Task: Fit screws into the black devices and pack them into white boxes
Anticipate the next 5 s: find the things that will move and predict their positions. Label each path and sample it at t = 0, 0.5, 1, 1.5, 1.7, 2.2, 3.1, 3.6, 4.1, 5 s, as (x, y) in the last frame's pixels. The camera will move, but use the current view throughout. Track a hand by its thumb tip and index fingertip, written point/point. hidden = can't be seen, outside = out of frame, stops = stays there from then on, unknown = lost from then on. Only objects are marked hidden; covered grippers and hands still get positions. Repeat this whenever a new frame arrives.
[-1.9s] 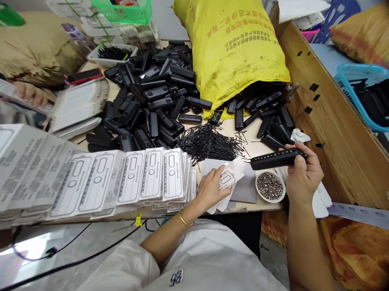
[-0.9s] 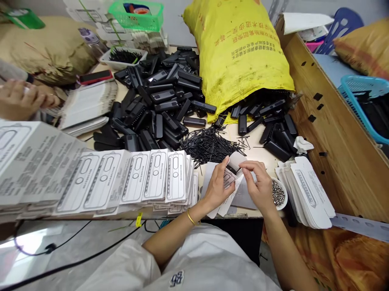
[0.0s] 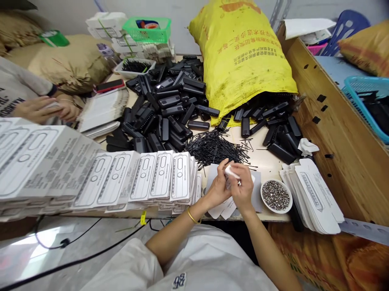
white printed box: (232, 175) (234, 183) (144, 159) stops
black plastic device: (269, 136) (269, 136) (269, 136) (269, 136) (269, 136) (258, 139) (240, 175) (244, 180) (244, 182) (250, 160)
white printed box: (228, 209) (228, 209) (228, 209) (244, 188) (227, 180) stops
left hand: (236, 185)/(230, 161) (239, 192)/(232, 165) (209, 178)/(208, 163) (233, 194)/(230, 176) (260, 163)/(258, 150) (259, 145)/(257, 139) (227, 168)/(232, 167) (238, 174)/(236, 173) (241, 182)/(231, 170) (227, 190)/(220, 166)
right hand: (233, 171)/(232, 169) (247, 183)/(243, 168) (268, 187)/(268, 187) (271, 193)/(270, 197) (273, 192)/(269, 193) (281, 192)/(276, 191) (264, 187)/(263, 187) (265, 188)/(261, 188) (271, 196)/(271, 193) (232, 168)/(232, 169)

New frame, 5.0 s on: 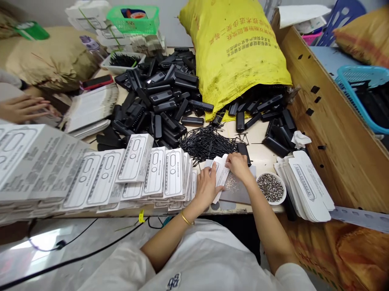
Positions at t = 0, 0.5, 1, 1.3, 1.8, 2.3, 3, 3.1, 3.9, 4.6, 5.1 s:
black plastic device: (243, 154) (243, 154) (243, 154) (243, 154) (243, 154) (251, 157) (237, 176) (236, 175) (226, 169) (232, 174) hidden
white printed box: (221, 175) (235, 209) (231, 214) (230, 210) (229, 196) (222, 178) (226, 184) (226, 181) (225, 174) (229, 180) (230, 180)
left hand: (223, 185)/(216, 162) (243, 192)/(245, 181) (241, 189)/(230, 173) (240, 191)/(227, 166) (233, 189)/(229, 169) (224, 188)/(218, 170) (224, 193)/(227, 172) (225, 192)/(226, 170) (235, 180)/(222, 156) (238, 185)/(232, 163) (238, 187)/(232, 164)
right hand: (227, 163)/(228, 164) (254, 183)/(254, 181) (245, 180)/(243, 180) (240, 175)/(240, 175) (244, 174)/(242, 176) (265, 158)/(260, 156) (248, 165)/(242, 164) (246, 154)/(239, 156) (243, 150)/(241, 150) (244, 172)/(239, 159) (237, 175)/(235, 172)

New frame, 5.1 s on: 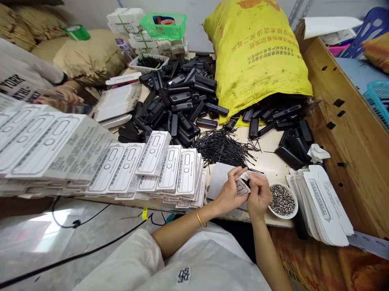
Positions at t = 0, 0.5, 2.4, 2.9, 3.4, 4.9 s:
white printed box: (242, 186) (241, 186) (168, 161) stops
black plastic device: (232, 124) (232, 124) (235, 118) (260, 138) (248, 181) (255, 183)
left hand: (248, 194)/(244, 170) (249, 194)/(243, 170) (235, 126)/(233, 119) (247, 148)/(248, 139) (245, 176)/(239, 168) (256, 186)/(253, 175)
right hand: (249, 182)/(247, 179) (245, 189)/(239, 181) (356, 244)/(317, 229) (278, 189)/(275, 193) (272, 192)/(271, 191) (284, 189)/(280, 185)

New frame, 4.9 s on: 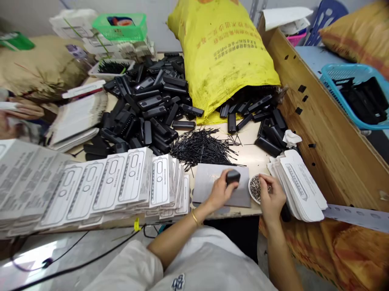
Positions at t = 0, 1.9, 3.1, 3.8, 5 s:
black plastic device: (233, 177) (241, 149) (241, 149) (241, 149) (256, 144)
white printed box: hidden (300, 180) (218, 194) (221, 204) (217, 171)
bunch of flat white boxes: (298, 183) (304, 191) (204, 186) (199, 187) (199, 187)
left hand: (234, 180)/(231, 170) (258, 183)/(252, 164) (219, 193)/(230, 183) (228, 182)/(217, 162) (220, 181)/(213, 156)
right hand: (260, 178)/(257, 175) (285, 178)/(301, 171) (228, 168)/(233, 170) (232, 172)/(232, 169) (257, 148)/(254, 143)

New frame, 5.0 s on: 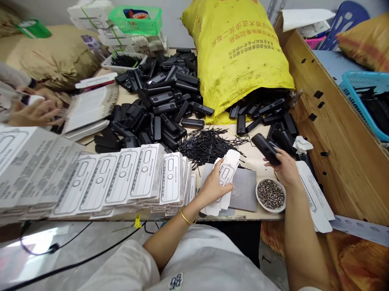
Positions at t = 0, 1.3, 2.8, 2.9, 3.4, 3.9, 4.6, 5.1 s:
white printed box: (226, 175) (252, 190) (257, 193) (247, 187) (168, 175) stops
black plastic device: (241, 124) (241, 124) (241, 124) (241, 124) (241, 124) (241, 124) (239, 147) (236, 174)
white printed box: hidden (216, 184) (216, 184) (216, 184) (225, 183) (212, 176) (224, 176) (224, 176)
left hand: (230, 185)/(223, 159) (262, 195)/(256, 168) (261, 205)/(257, 177) (250, 198)/(240, 166) (218, 185)/(217, 164) (236, 170)/(233, 158) unknown
right hand: (267, 154)/(264, 148) (277, 192)/(265, 194) (271, 200)/(269, 183) (279, 199)/(278, 179) (235, 186)/(233, 179) (252, 183)/(248, 181) (276, 190)/(274, 189) (259, 188)/(258, 187)

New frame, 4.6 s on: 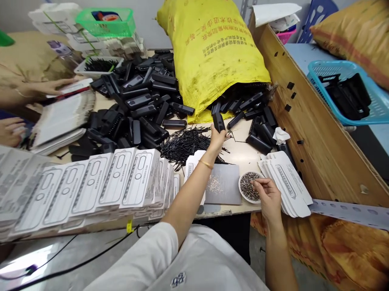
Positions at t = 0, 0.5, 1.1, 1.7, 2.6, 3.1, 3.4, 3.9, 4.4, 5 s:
black plastic device: (216, 146) (212, 171) (212, 172) (218, 175) (215, 167) stops
white printed box: (193, 168) (193, 168) (193, 168) (193, 168) (193, 176) (185, 197) (194, 207) (197, 209) (197, 212) (196, 188)
right hand: (255, 182)/(254, 181) (237, 182)/(237, 181) (236, 183)/(232, 184) (228, 188)/(233, 175) (203, 168)/(201, 162) (216, 166)/(224, 166) (225, 170)/(231, 168) (216, 172)/(219, 167) (217, 174)/(215, 175) (218, 169)/(221, 169)

